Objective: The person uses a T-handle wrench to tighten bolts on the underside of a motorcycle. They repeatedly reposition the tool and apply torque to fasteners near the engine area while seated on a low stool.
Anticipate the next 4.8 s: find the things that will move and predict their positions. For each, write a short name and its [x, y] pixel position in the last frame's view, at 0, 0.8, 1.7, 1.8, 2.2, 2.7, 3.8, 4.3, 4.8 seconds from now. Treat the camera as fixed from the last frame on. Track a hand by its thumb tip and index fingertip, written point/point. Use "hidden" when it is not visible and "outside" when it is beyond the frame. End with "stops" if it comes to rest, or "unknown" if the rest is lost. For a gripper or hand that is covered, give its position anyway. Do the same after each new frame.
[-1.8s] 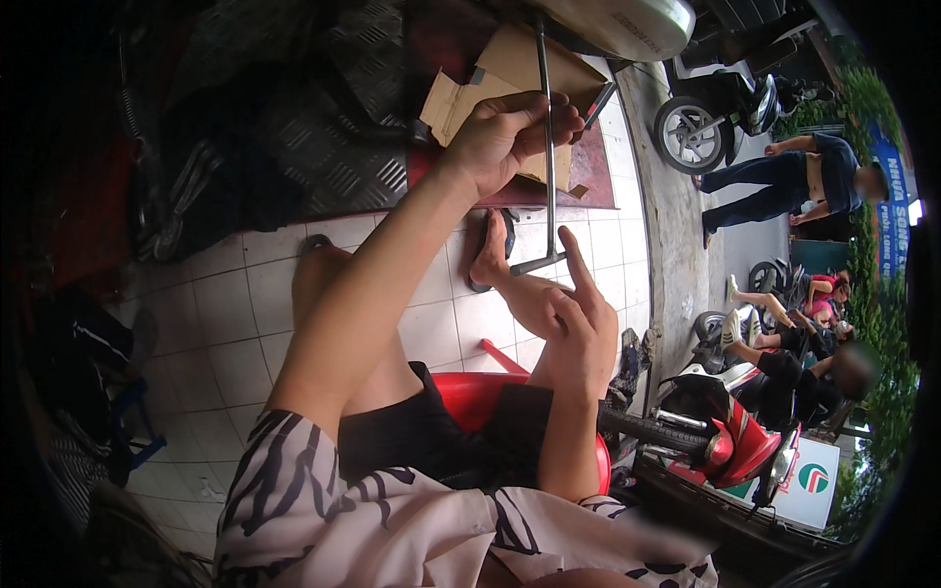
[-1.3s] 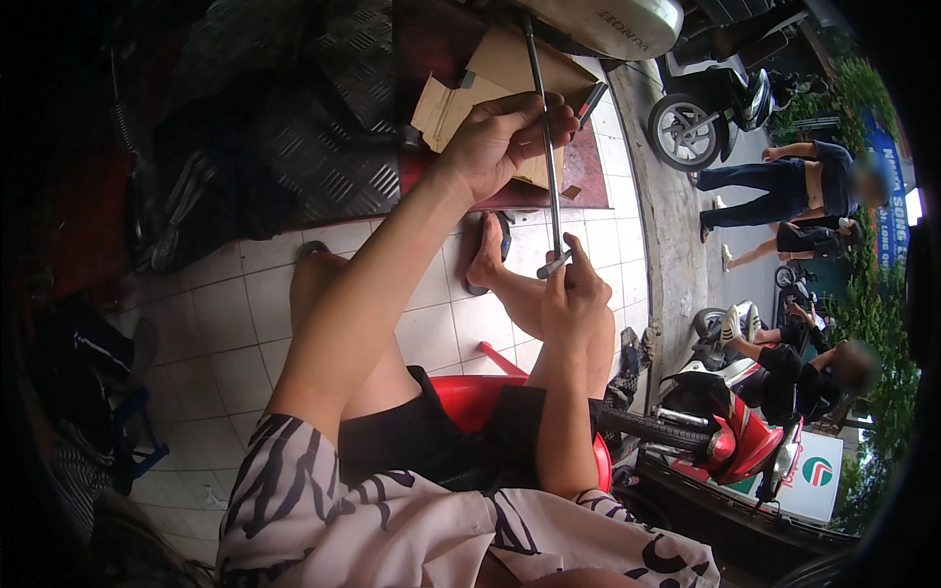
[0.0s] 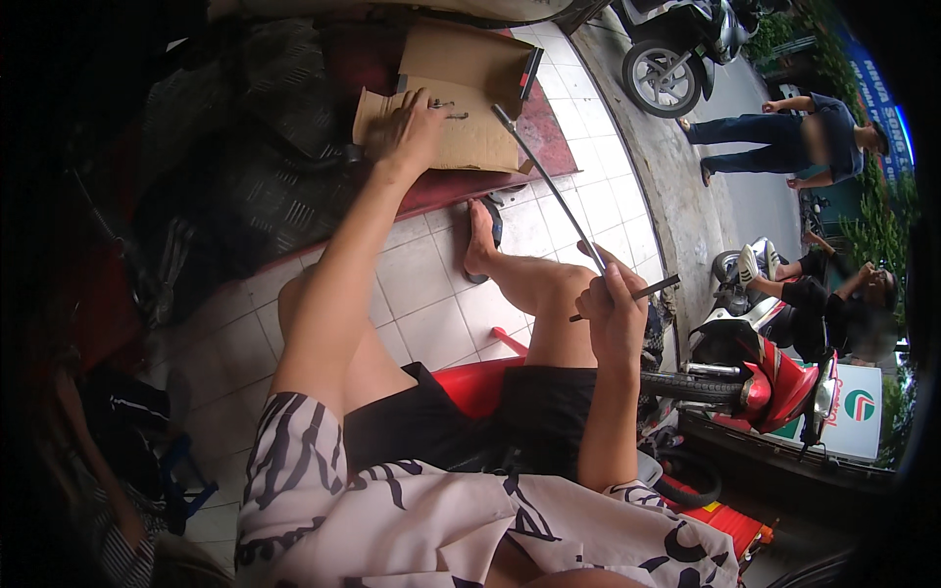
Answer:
T-handle socket wrench: [566, 210] [525, 208] [469, 173] [464, 173] [434, 183] [403, 159] [411, 132] [432, 130] [411, 137]
metal bolt: [437, 104] [415, 90] [378, 74] [376, 72] [375, 69] [352, 29] hidden hidden hidden
left hand: [437, 127]/[444, 108] [414, 83]/[413, 79] [373, 66]/[382, 63] [372, 66]/[381, 64] [366, 63]/[370, 64] [370, 51]/[369, 42] [374, 77]/[405, 61] [387, 113]/[409, 99] [381, 98]/[408, 92]
right hand: [611, 263]/[587, 247] [585, 277]/[564, 259] [534, 248]/[508, 227] [530, 247]/[496, 229] [463, 256]/[456, 230] [425, 256]/[428, 214] [448, 190]/[416, 173] [489, 241]/[496, 202] [448, 300]/[442, 224]

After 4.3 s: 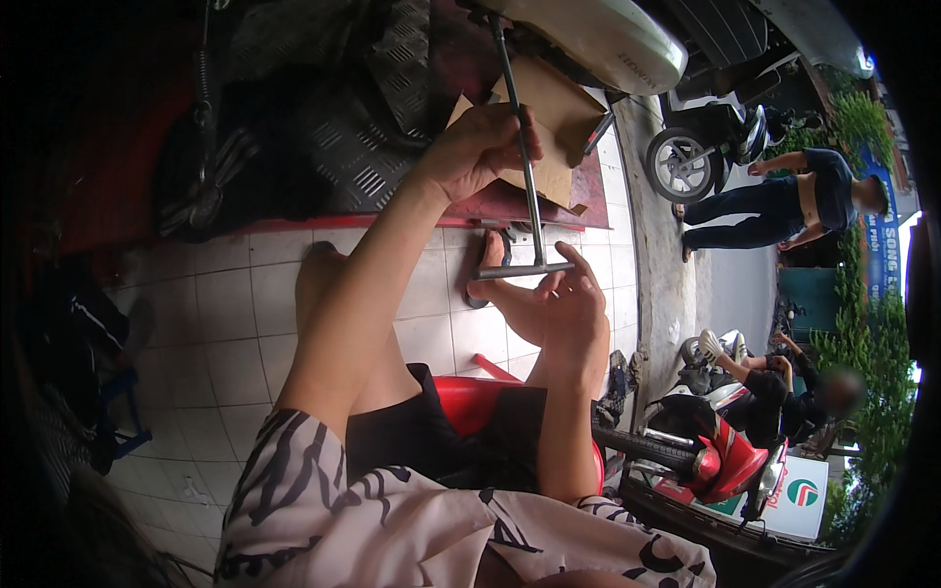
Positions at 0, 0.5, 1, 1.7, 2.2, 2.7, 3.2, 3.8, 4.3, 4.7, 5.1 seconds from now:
T-handle socket wrench: [525, 154] [520, 154] [510, 157] [519, 157] [478, 148] [437, 134] [445, 142] [468, 140] [460, 139] [467, 140] [468, 127]
left hand: [497, 123]/[519, 118] [494, 106]/[518, 111] [488, 97]/[511, 101] [497, 124]/[520, 122] [492, 128]/[484, 138] [448, 142]/[420, 139] [543, 292]/[524, 249] [489, 306]/[470, 239] [459, 301]/[408, 224] [464, 288]/[409, 217] [476, 268]/[451, 233]
right hand: [542, 273]/[549, 238] [512, 318]/[526, 245] [475, 311]/[472, 279] [545, 243]/[498, 243] [530, 168]/[507, 203] [422, 225]/[430, 241] [423, 196]/[404, 220] [446, 175]/[421, 190] [460, 139]/[433, 145] [468, 119]/[439, 125] [470, 111]/[439, 114]

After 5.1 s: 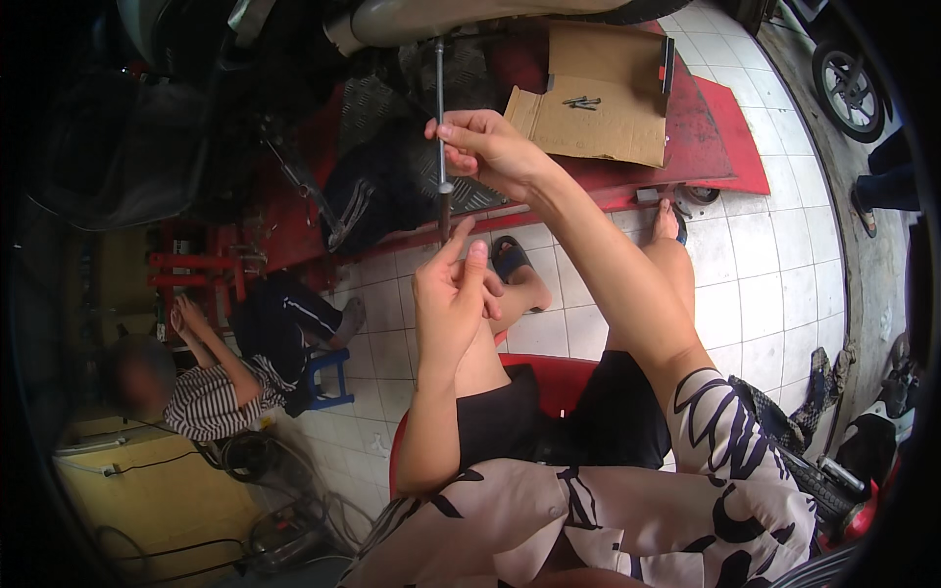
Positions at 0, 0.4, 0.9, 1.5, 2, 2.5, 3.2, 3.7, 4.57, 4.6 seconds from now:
T-handle socket wrench: [441, 140] [431, 134] [451, 139] [451, 131] [477, 127] [449, 133] [448, 150] [498, 165] [671, 159] [670, 158]
left hand: [475, 241]/[477, 216] [447, 219]/[440, 176] [486, 249]/[436, 194] [507, 260]/[481, 223] [508, 239]/[484, 184] [440, 224]/[492, 201] [476, 216]/[478, 188] [532, 251]/[530, 221] [568, 108]/[561, 104] [566, 107]/[560, 103]
right hand: [436, 129]/[426, 139] [431, 153]/[425, 174] [448, 162]/[447, 175] [447, 136]/[439, 148] unknown

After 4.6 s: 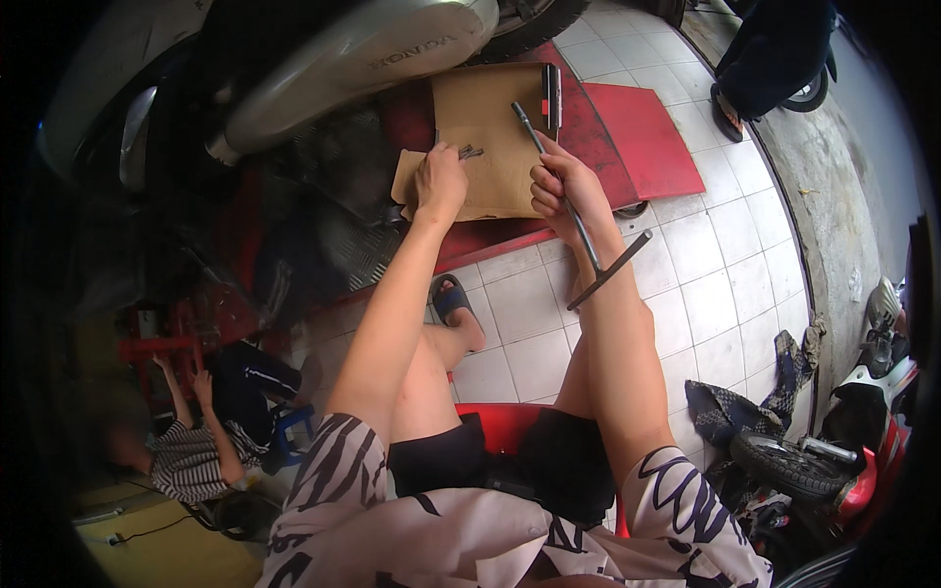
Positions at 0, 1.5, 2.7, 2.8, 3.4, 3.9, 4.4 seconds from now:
T-handle socket wrench: [563, 197] [437, 240] [269, 249] [270, 248] [255, 248] [244, 238] [245, 249]
metal bolt: [465, 151] [350, 159] hidden hidden hidden hidden hidden
left hand: [461, 158]/[456, 154] [370, 176]/[364, 171] [221, 145]/[234, 121] [225, 142]/[231, 118] [220, 145]/[233, 119] [241, 206]/[253, 192] [215, 223]/[215, 210]
right hand: [543, 159]/[528, 132] [432, 250]/[418, 217] [270, 431]/[317, 244] [262, 435]/[315, 246] [217, 423]/[264, 251] [234, 339]/[252, 244] [260, 276]/[274, 288]

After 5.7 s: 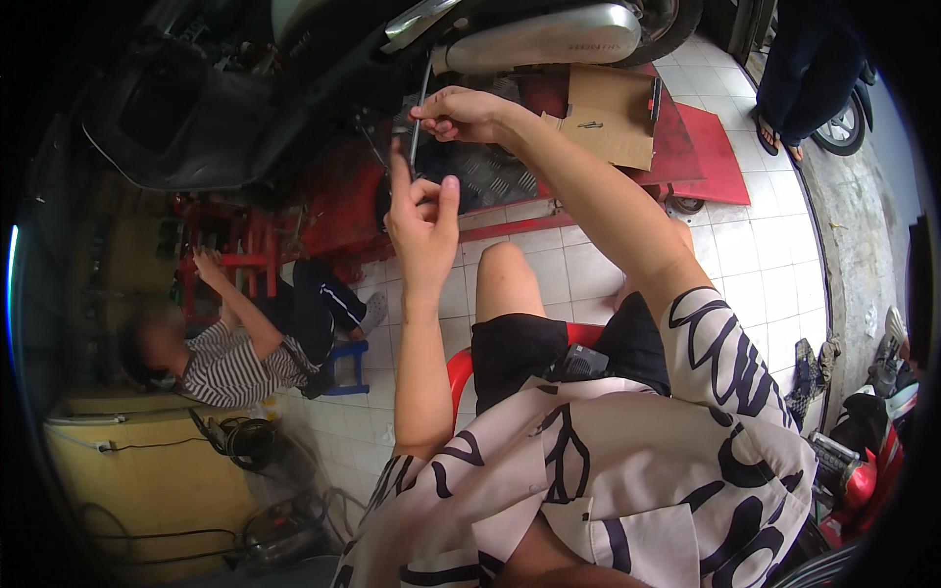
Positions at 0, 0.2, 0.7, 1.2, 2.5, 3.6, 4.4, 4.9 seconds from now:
T-handle socket wrench: [419, 118] [421, 127] [423, 120] [414, 120] [423, 121] [437, 106] [438, 119] [608, 167]
left hand: [450, 180]/[412, 150] [453, 190]/[417, 168] [461, 189]/[424, 157] [397, 172]/[398, 158] [478, 195]/[443, 175] [473, 186]/[484, 150] [453, 175]/[469, 154] [567, 209]/[567, 194]
right hand: [411, 113]/[414, 123] [415, 112]/[416, 122] [416, 105]/[415, 114] [413, 101]/[407, 111] [416, 97]/[416, 105] [424, 95]/[425, 107] [428, 120]/[431, 135] [604, 154]/[588, 136]

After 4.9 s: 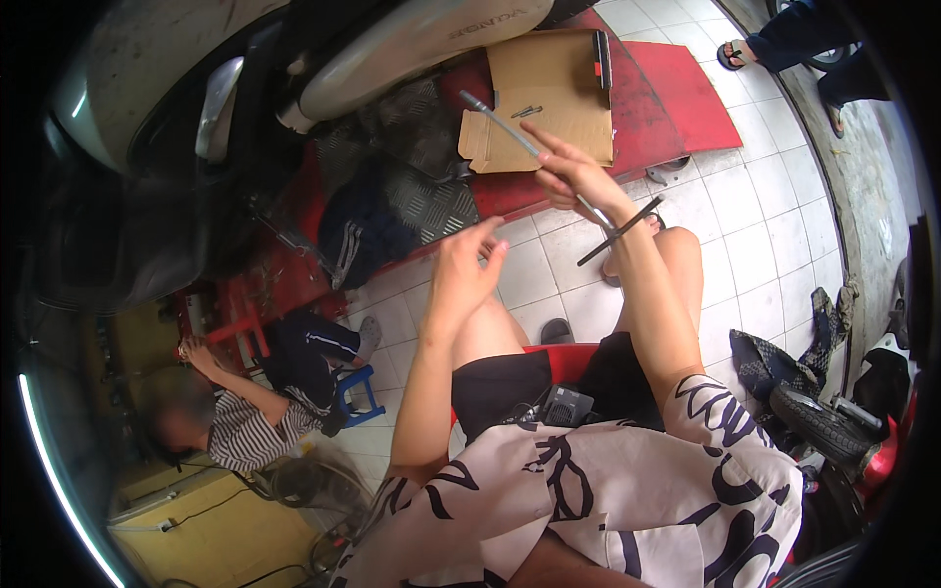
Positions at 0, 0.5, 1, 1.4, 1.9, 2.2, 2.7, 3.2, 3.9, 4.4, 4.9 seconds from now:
T-handle socket wrench: [556, 171] [623, 142] [588, 157] [580, 163] [570, 165] [568, 162] [565, 160] [556, 162] [431, 152] [393, 160] [407, 111]
metal bolt: [525, 112] [527, 109] [470, 110] [447, 123] [445, 127] [439, 127] [434, 120] [430, 111] [340, 44] hidden hidden
left hand: [511, 239]/[510, 218] [522, 116]/[520, 110] [470, 114]/[471, 109] [452, 127]/[455, 122] [449, 131]/[453, 127] [446, 130]/[449, 125] [442, 119]/[450, 116] [445, 119]/[449, 114] [350, 47]/[363, 50] [345, 77]/[367, 79] [405, 243]/[420, 230]
right hand: [546, 157]/[524, 133] [614, 130]/[587, 110] [584, 152]/[550, 136] [582, 163]/[549, 149] [579, 165]/[543, 154] [576, 164]/[540, 153] [576, 161]/[537, 149] [557, 162]/[520, 146] [395, 140]/[368, 106] [372, 124]/[356, 95] [385, 82]/[371, 71]

